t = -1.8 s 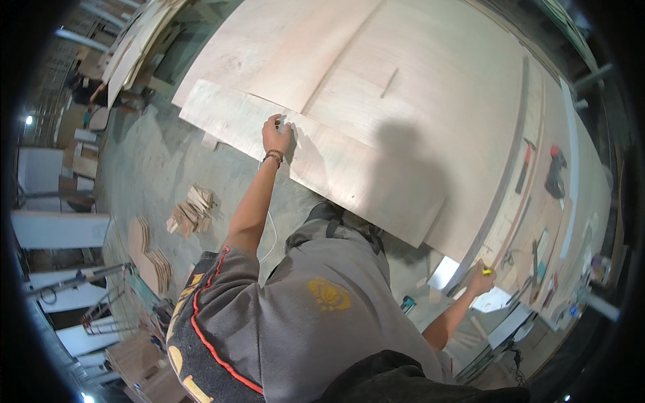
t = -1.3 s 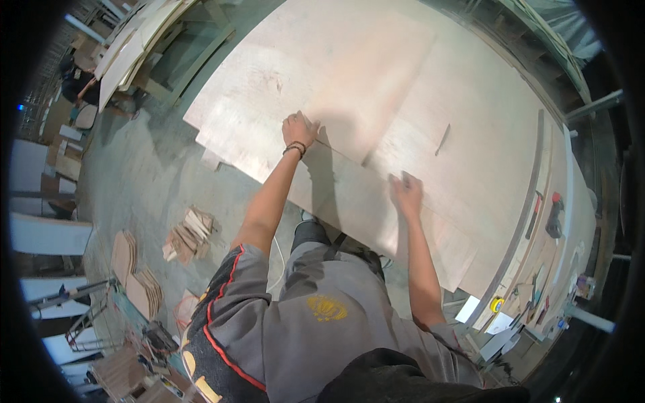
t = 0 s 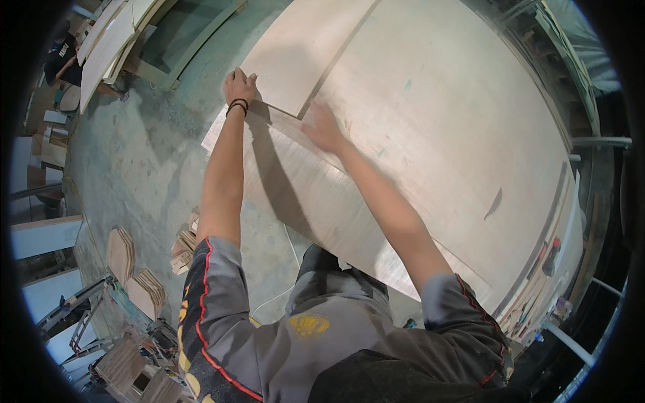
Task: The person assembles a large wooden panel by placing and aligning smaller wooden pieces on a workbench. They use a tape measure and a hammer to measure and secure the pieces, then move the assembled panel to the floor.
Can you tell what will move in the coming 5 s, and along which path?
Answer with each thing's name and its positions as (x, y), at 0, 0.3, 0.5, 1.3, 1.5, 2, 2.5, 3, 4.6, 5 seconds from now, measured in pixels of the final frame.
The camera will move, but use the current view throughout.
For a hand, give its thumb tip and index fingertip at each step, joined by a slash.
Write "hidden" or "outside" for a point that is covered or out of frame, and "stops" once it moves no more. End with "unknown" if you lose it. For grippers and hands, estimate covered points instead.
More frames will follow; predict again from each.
long plywood board: (328, 201) (326, 203) (355, 222) (402, 246) (406, 250) (415, 251) (399, 246) (403, 244) (448, 246) (460, 230)
left hand: (252, 77)/(237, 70) (244, 125)/(230, 120) (257, 159)/(239, 152) (289, 155)/(267, 145) (290, 153)/(269, 145) (300, 158)/(281, 149) (219, 168)/(224, 169) (241, 164)/(253, 153) (396, 240)/(419, 211) (404, 225)/(427, 196)
right hand: (302, 128)/(311, 104) (364, 211)/(378, 188) (393, 224)/(408, 211) (439, 282)/(424, 287) (440, 285)/(425, 290) (446, 286)/(435, 291) (446, 285)/(436, 292) (440, 307)/(459, 306) unknown

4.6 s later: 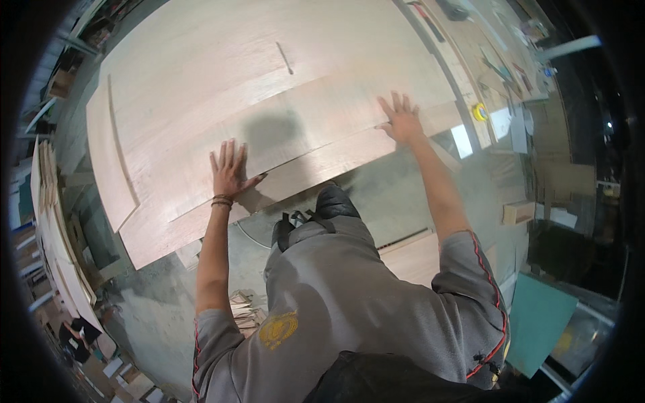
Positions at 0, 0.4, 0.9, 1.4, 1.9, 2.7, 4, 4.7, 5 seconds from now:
long plywood board: (302, 126) (295, 106) (307, 96) (295, 89) (282, 80) (280, 64) (214, 87) (245, 151) (260, 171)
cut plywood half: hidden hidden hidden hidden hidden hidden (327, 16) (412, 30) (461, 76)
left hand: (262, 176)/(243, 142) (255, 161)/(237, 128) (248, 150)/(233, 118) (245, 140)/(230, 108) (242, 128)/(228, 97) (236, 112)/(223, 82) (191, 90)/(171, 84) (218, 156)/(193, 142) (193, 186)/(168, 193)

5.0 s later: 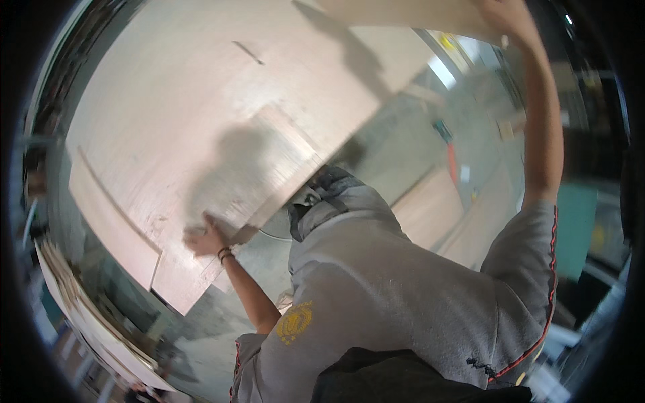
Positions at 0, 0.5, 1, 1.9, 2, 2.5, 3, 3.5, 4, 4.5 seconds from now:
long plywood board: (260, 173) (230, 173) (293, 154) (347, 102) (343, 97) (356, 78) (347, 72) (328, 58) (315, 50) (304, 41)
cut plywood half: (423, 14) (474, 236) (439, 183) stops
left hand: (204, 217)/(182, 235) (195, 239)/(186, 264) (239, 215)/(215, 239) (307, 177)/(283, 172) (310, 168)/(283, 159) (325, 143)/(300, 133) (367, 101)/(356, 81) (348, 78)/(338, 59) (338, 70)/(328, 51) unknown
right hand: outside (507, 243)/(513, 244) (443, 231)/(447, 230) (370, 128)/(369, 101) (371, 118)/(368, 90) unknown

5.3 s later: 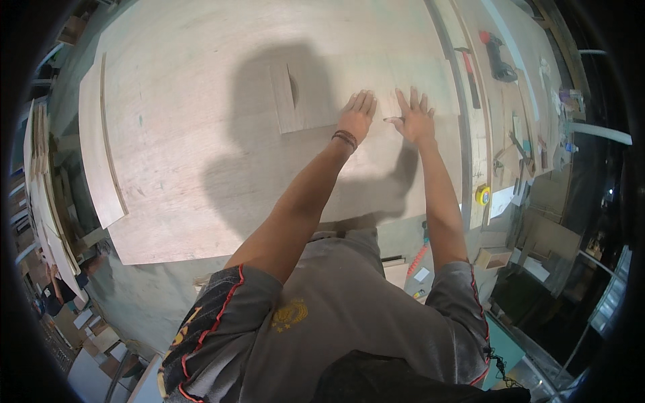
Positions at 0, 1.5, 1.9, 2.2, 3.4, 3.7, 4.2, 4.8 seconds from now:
long plywood board: (363, 89) (342, 30) (361, 35) (405, 63) (182, 202) (176, 196) stops
left hand: (368, 117)/(374, 98) (399, 51)/(379, 51) (394, 64)/(379, 66) (414, 134)/(404, 112) (145, 248)/(149, 235) (145, 247)/(150, 247) (204, 173)/(198, 169) (283, 115)/(271, 107)
right hand: (388, 119)/(398, 91) (377, 9)/(389, 2) (406, 14)/(419, 15) (462, 66)/(466, 74) (202, 222)/(208, 211) (252, 248)/(255, 244) (341, 264)/(341, 264) (342, 292)/(340, 293)

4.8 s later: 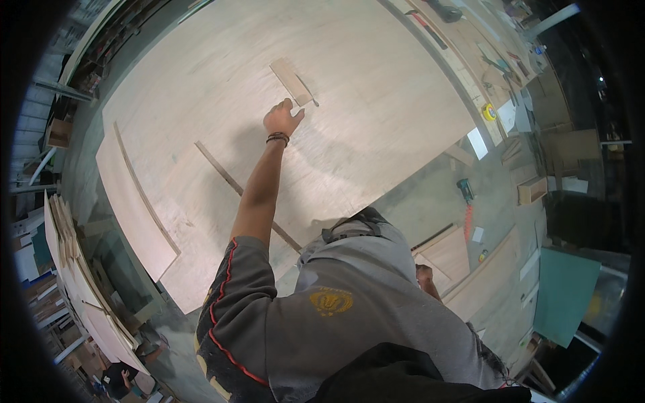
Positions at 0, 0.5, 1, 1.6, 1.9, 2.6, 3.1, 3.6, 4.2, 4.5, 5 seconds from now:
yellow tape measure: (489, 113) (489, 113) (489, 113) (489, 113) (489, 113) (489, 113) (489, 113) (489, 113) (478, 99) (426, 46) (411, 44)
small plywood offcut: (291, 82) (290, 81) (284, 78) (245, 134) (229, 164) (270, 293) hidden hidden hidden hidden hidden
T-shaped wooden saw fence: (443, 45) (443, 45) (443, 45) (443, 45) (443, 45) (443, 45) (443, 45) (443, 45) (459, 58) (456, 64) (460, 72)
left hand: (302, 112)/(290, 109) (297, 109)/(285, 108) (284, 102)/(273, 100) (270, 152)/(247, 150) (244, 174)/(224, 176) (259, 296)/(266, 292) (322, 246)/(320, 244) (487, 138)/(481, 123) (482, 101)/(476, 96) (434, 48)/(422, 45) (421, 39)/(415, 43)
right hand: (414, 265)/(413, 267) (418, 255)/(416, 257) (415, 256)/(413, 258) (408, 241)/(406, 241) (412, 228)/(411, 227) (405, 249)/(406, 246) (459, 208)/(455, 208) (504, 132)/(492, 133) (493, 130)/(483, 128) stops

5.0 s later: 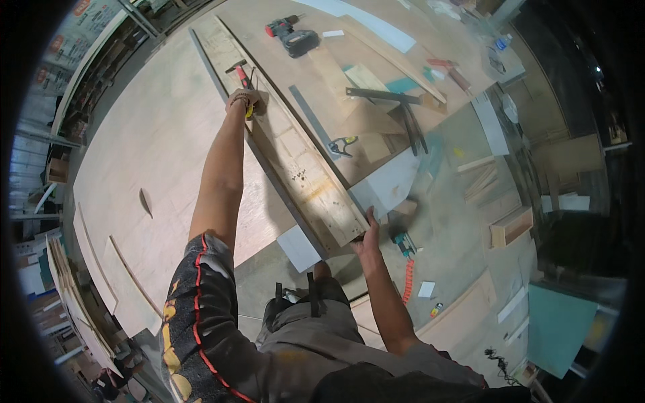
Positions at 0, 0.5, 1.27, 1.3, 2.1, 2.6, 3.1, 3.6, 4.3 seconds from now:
yellow tape measure: (249, 109) (209, 190) (202, 375) (205, 374) (244, 349) (226, 329) stops
red and black hammer: (245, 83) (188, 137) (171, 375) (174, 374) (240, 273) (280, 234) (286, 229) (285, 228) (203, 67)
T-shaped wooden saw fence: (277, 141) (245, 157) (197, 212) (199, 212) (199, 219) (225, 207) (223, 211) (218, 191) (203, 151)
left hand: (260, 97)/(256, 104) (201, 168)/(211, 163) (196, 367)/(196, 358) (199, 367)/(199, 358) (255, 342)/(258, 333) (222, 322)/(215, 311) (217, 324)/(212, 313) (220, 325)/(213, 318) (220, 323)/(217, 322)
right hand: (373, 208)/(352, 206) (350, 241)/(335, 239) (269, 298)/(246, 291) (267, 297)/(244, 290) (259, 282)/(258, 267) (297, 234)/(301, 223) (304, 231)/(310, 221) (304, 231)/(313, 223) (211, 78)/(212, 67)

